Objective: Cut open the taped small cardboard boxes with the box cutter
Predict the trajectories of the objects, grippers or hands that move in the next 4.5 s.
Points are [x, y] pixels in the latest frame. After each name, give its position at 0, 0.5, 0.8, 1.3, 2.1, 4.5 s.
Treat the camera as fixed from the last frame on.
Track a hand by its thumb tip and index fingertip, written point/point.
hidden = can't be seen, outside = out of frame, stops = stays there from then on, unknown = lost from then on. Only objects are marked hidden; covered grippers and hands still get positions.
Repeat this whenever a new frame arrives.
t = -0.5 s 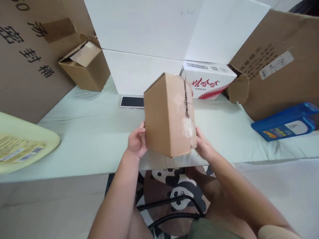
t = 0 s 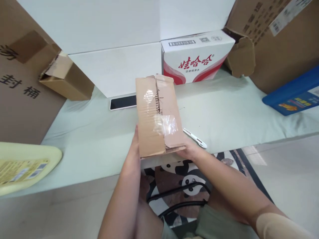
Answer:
small taped cardboard box: [159, 116] [165, 119] [165, 120] [153, 122] [165, 122] [157, 119]
left hand: [140, 122]/[151, 125] [139, 121]/[142, 120] [153, 147]/[144, 111] [131, 131]/[128, 120] [153, 154]/[154, 138] [108, 120]/[118, 115]
right hand: [171, 137]/[165, 125] [184, 133]/[173, 131] [181, 133]/[174, 130] [176, 131]/[171, 127] [190, 118]/[187, 117] [194, 127]/[186, 127]

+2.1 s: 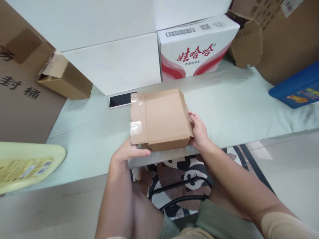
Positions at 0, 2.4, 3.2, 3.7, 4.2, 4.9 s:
small taped cardboard box: [160, 120] [146, 119] outside [237, 48] [235, 48] [231, 49]
left hand: [151, 152]/[152, 135] [105, 119]/[114, 113] [122, 119]/[125, 119] [131, 117]/[136, 120] [120, 121]/[127, 122] [41, 163]/[57, 152]
right hand: [189, 115]/[186, 114] [192, 124]/[185, 124] [275, 28]/[279, 21] [234, 59]/[241, 54] unknown

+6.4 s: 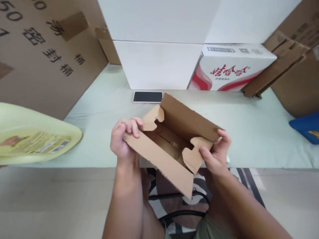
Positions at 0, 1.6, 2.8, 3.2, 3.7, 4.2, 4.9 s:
white box cutter: [216, 147] [216, 147] [223, 137] [219, 135] [227, 131] [230, 134] [230, 134]
small taped cardboard box: [172, 143] [162, 121] [171, 132] [171, 130] [173, 125] [175, 121] [190, 118]
right hand: [199, 146]/[215, 129] [189, 146]/[184, 136] [227, 140]/[220, 147] [220, 139]/[218, 148] [225, 135]/[219, 128] [220, 139]/[207, 128] [217, 136]/[200, 133]

